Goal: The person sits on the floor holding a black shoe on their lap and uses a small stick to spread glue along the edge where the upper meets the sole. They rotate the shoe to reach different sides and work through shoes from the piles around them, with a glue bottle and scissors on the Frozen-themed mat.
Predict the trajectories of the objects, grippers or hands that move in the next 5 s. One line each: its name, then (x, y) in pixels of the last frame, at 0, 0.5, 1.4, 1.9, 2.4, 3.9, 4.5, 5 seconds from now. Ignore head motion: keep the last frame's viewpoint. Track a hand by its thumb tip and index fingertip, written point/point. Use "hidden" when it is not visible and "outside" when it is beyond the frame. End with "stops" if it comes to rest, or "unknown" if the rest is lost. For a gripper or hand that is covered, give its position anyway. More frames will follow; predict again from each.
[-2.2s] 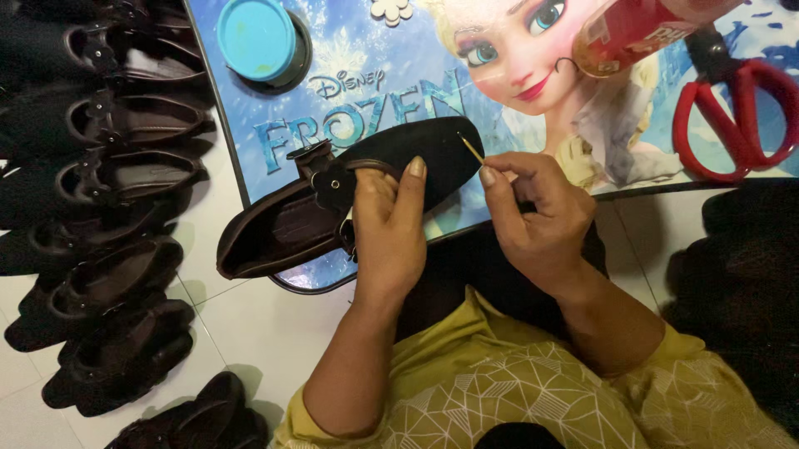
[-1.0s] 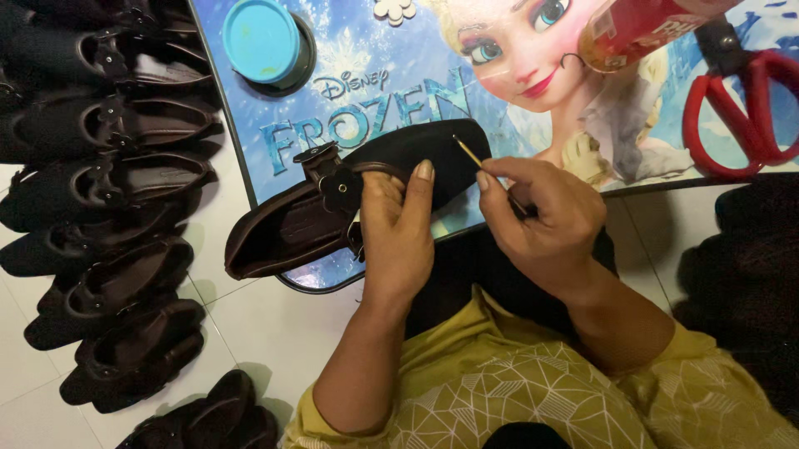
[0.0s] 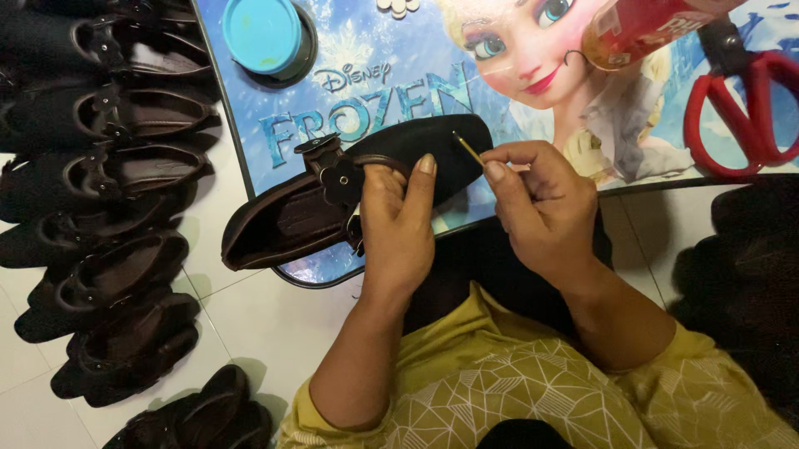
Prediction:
right hand: (494, 168)/(491, 162) (485, 181)/(494, 169) (484, 170)/(495, 161) (490, 170)/(497, 158) (489, 173)/(488, 164) (495, 174)/(489, 169) (486, 179)/(497, 168) (480, 178)/(492, 162)

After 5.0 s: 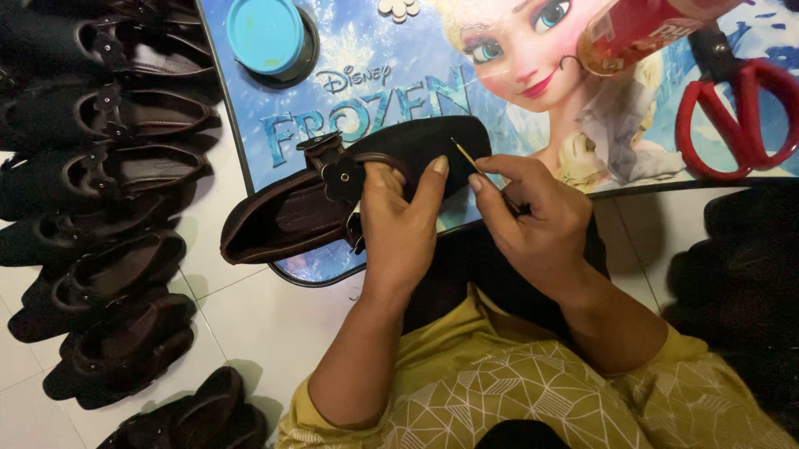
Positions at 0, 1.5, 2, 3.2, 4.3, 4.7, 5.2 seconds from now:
left hand: (442, 162)/(423, 160) (441, 163)/(424, 151) (443, 158)/(421, 159) (440, 159)/(422, 143) (445, 158)/(428, 149) (445, 158)/(427, 141) (446, 158)/(427, 138)
right hand: (476, 180)/(489, 164) (496, 164)/(495, 155) (476, 180)/(485, 165) (481, 167)/(490, 151) (489, 170)/(493, 162) (487, 173)/(494, 161) (483, 170)/(494, 163)

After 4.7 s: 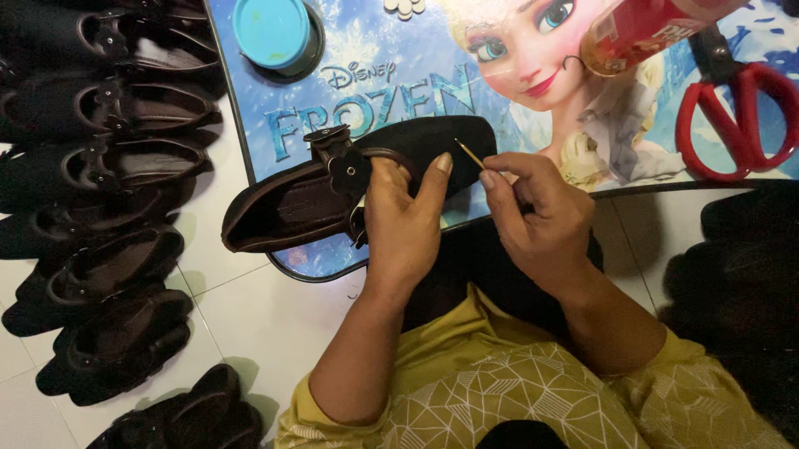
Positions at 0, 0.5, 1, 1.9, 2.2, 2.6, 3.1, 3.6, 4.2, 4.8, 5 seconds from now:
black flat shoe with flower strap: (357, 180) (358, 179) (358, 179) (358, 178) (357, 179) (353, 172) (342, 164) stops
small thin glue stick: (482, 165) (488, 165) (481, 171) (479, 168) (484, 158) (528, 127) (497, 165) (490, 169) (496, 168) (483, 182) (492, 172)
left hand: (447, 156)/(430, 140) (448, 157)/(430, 136) (447, 160)/(426, 162) (449, 158)/(429, 147) (448, 158)/(430, 147) (440, 148)/(407, 177) (437, 137)/(406, 145) (439, 131)/(419, 124) (433, 140)/(403, 147) stops
right hand: (489, 172)/(496, 160) (485, 169)/(496, 162) (479, 179)/(489, 174) (480, 176)/(493, 169) (488, 168)/(499, 162) (528, 140)/(544, 125) (498, 175)/(507, 161) (491, 181)/(500, 169) (498, 176)/(504, 167) (487, 189)/(491, 182) (494, 180)/(499, 172)

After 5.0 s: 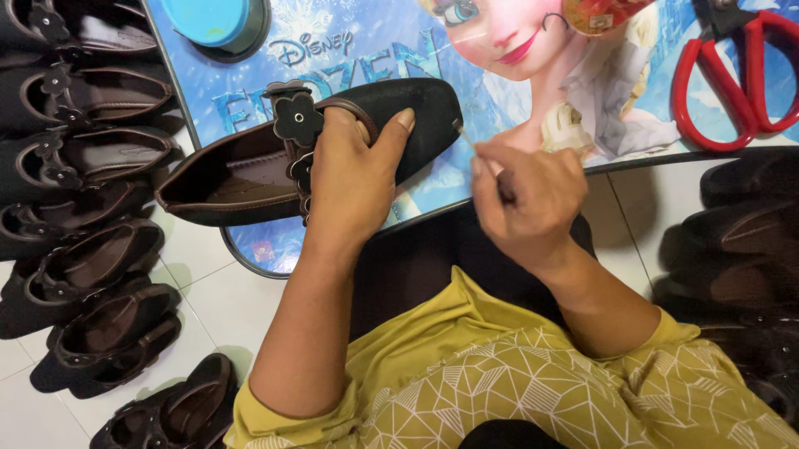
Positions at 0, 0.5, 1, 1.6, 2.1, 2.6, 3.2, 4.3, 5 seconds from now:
small thin glue stick: (474, 150) (476, 154) (480, 151) (479, 144) (482, 145) (475, 148) (474, 149) (474, 147) (457, 154)
right hand: (478, 157)/(481, 149) (477, 158)/(482, 151) (489, 158)/(492, 153) (481, 154)/(490, 151) (481, 152)/(490, 148) (482, 155)/(485, 154) (475, 160)/(484, 157) (475, 152)/(484, 154) (457, 163)/(464, 161)

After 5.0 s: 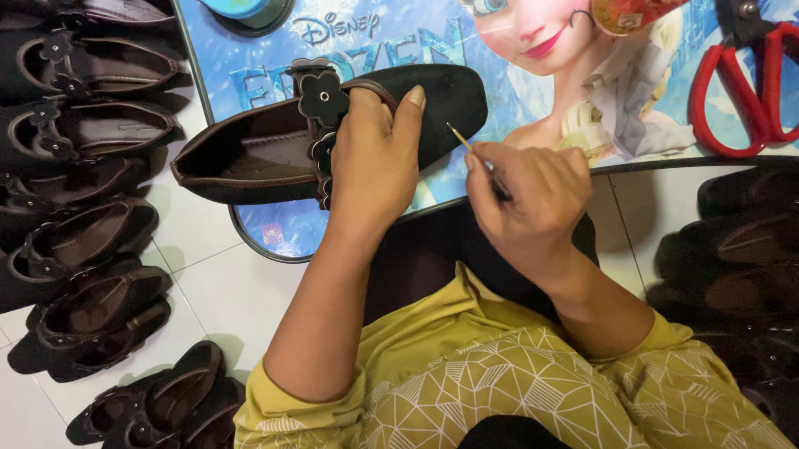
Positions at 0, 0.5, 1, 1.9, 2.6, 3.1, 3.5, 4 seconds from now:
small thin glue stick: (471, 148) (479, 138) (518, 128) (469, 138) (479, 144) (461, 167) (476, 148) (472, 148)
right hand: (470, 158)/(478, 155) (476, 145)/(482, 145) (514, 134)/(522, 131) (479, 146)/(483, 136) (484, 153)/(488, 145) (466, 167)/(470, 156) (482, 148)/(487, 144) (475, 153)/(482, 146)

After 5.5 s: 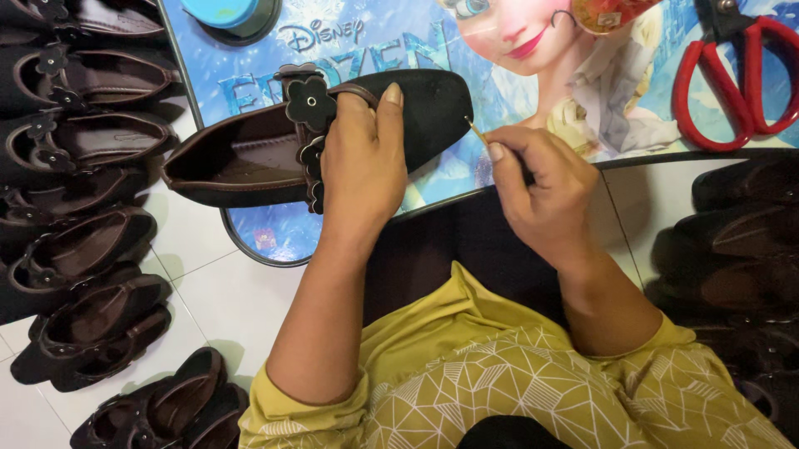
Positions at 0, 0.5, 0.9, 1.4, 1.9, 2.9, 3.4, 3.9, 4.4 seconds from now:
black flat shoe with flower strap: (315, 137) (313, 138) (313, 137) (272, 103) (282, 114) stops
small thin glue stick: (483, 140) (482, 141) (477, 146) (490, 172) (440, 176) (446, 176) (444, 181) (453, 171) (460, 177)
left hand: (395, 92)/(375, 127) (393, 91)/(374, 127) (392, 93)/(373, 129) (398, 125)/(343, 134) (411, 118)/(362, 113) stops
right hand: (496, 140)/(495, 143) (483, 151)/(489, 142) (481, 154)/(486, 148) (496, 170)/(497, 161) (459, 183)/(448, 178) (461, 175)/(453, 173) (462, 184)/(454, 180) (467, 170)/(459, 168) (473, 178)/(468, 176)

